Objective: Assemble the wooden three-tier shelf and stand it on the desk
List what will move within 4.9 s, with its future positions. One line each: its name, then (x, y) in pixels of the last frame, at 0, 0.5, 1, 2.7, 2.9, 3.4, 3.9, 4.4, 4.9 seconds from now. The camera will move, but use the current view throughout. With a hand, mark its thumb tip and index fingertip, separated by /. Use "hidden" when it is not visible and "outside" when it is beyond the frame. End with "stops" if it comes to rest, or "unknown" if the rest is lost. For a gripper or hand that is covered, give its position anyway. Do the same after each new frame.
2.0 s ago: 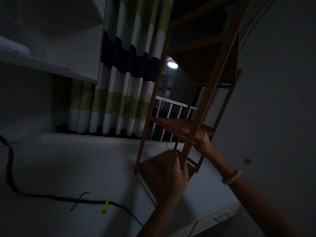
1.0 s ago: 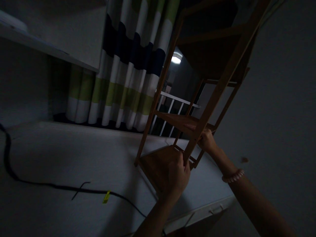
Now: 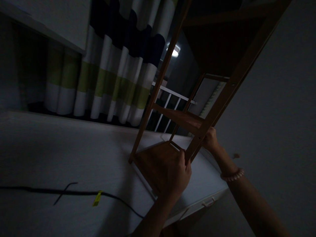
wooden three-tier shelf: (191, 115) (190, 116) (190, 116) (191, 113) (190, 112) (186, 112) (190, 113) (181, 112) (181, 112)
left hand: (186, 158)/(186, 151) (188, 159)/(187, 151) (188, 159)/(187, 152) (176, 129)/(162, 109) (176, 118)/(159, 98) (168, 114)/(159, 104) (173, 113)/(162, 103) (173, 114)/(163, 103) (175, 115)/(165, 115)
right hand: (195, 133)/(187, 129) (197, 133)/(187, 127) (196, 133)/(187, 129) (174, 119)/(169, 116) (173, 115)/(171, 113) (163, 118)/(168, 112) (202, 126)/(207, 116) (206, 129)/(205, 126) (206, 129)/(206, 127)

